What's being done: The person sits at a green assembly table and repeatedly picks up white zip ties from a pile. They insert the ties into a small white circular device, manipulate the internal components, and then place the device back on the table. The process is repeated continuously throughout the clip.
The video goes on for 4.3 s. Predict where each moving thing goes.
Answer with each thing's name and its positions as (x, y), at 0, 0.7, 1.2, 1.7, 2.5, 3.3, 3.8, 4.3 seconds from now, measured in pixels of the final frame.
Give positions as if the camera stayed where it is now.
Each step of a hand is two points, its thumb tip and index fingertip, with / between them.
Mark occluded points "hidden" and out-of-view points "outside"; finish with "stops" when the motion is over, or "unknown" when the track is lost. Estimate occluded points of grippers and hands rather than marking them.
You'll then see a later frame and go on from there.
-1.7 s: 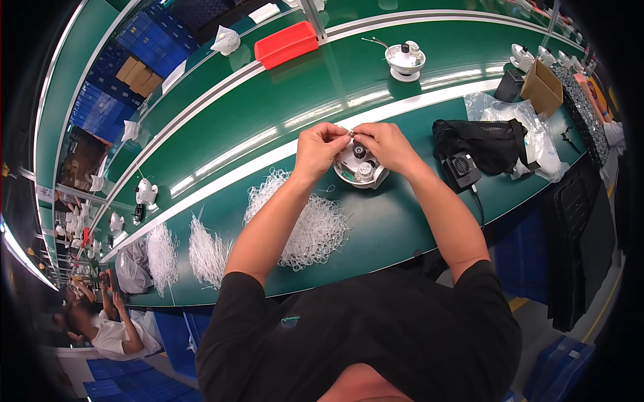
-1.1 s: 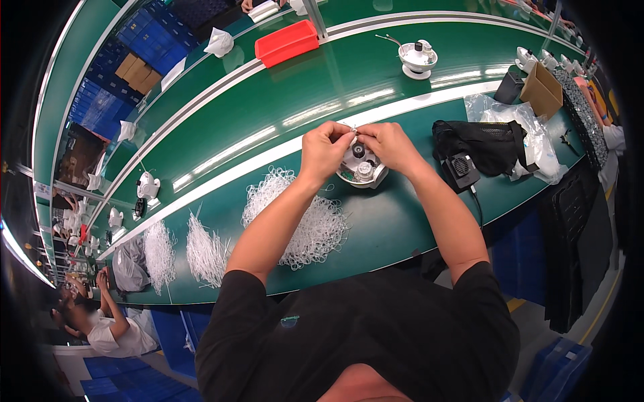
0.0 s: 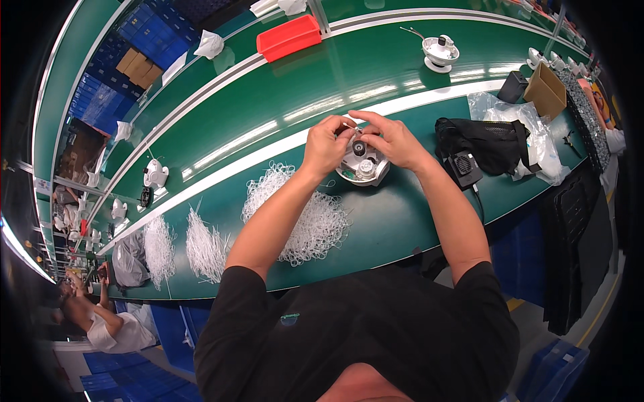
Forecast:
white circular device with wires: (361, 162) (363, 158) (364, 159) (361, 157) (312, 79) stops
white circular device with wires: (156, 176) (156, 176) (156, 176) (156, 176) (156, 176) (156, 176) (156, 176) (146, 151)
left hand: (351, 130)/(351, 127) (350, 142)/(350, 140) (349, 141)/(346, 140) (345, 148)/(340, 152) (319, 119)/(314, 124) (315, 158)/(312, 156) (180, 155)/(184, 160) (196, 147)/(200, 147)
right hand: (363, 138)/(354, 113) (378, 115)/(373, 120) (368, 143)/(367, 139) (389, 110)/(386, 109) (381, 128)/(382, 128) (384, 126)/(386, 125) (386, 129)/(387, 129) (383, 128)/(384, 125)

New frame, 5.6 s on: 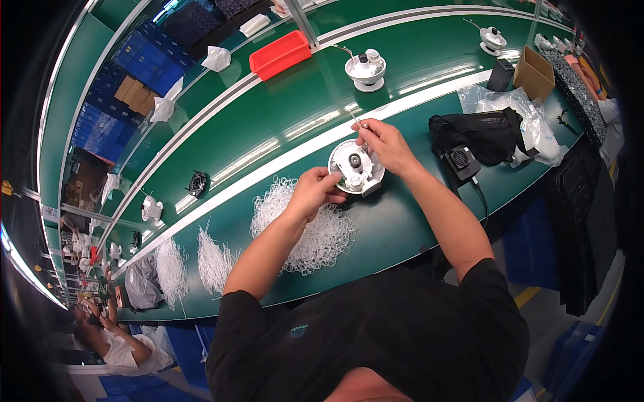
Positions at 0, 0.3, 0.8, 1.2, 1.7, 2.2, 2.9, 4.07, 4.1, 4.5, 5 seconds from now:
white circular device with wires: (356, 168) (351, 163) (352, 162) (352, 162) (351, 165) (351, 163) (348, 161) (307, 96) stops
small white looped tie: hidden (327, 146) (335, 135) (346, 137) hidden hidden hidden hidden hidden hidden hidden
left hand: (337, 174)/(338, 173) (319, 146)/(319, 142) (330, 133)/(328, 128) (345, 140)/(343, 139) (345, 145)/(342, 144) (340, 151)/(341, 148) (335, 149)/(327, 146) (310, 196)/(311, 188) (310, 196)/(311, 188) (312, 182)/(305, 183) (243, 167)/(244, 165)
right hand: (361, 134)/(355, 131) (355, 136)/(346, 129) (350, 137)/(346, 137) (352, 136)/(346, 130) (353, 128)/(352, 130) (360, 139)/(362, 137) (376, 119)/(375, 118) (375, 133)/(376, 133) stops

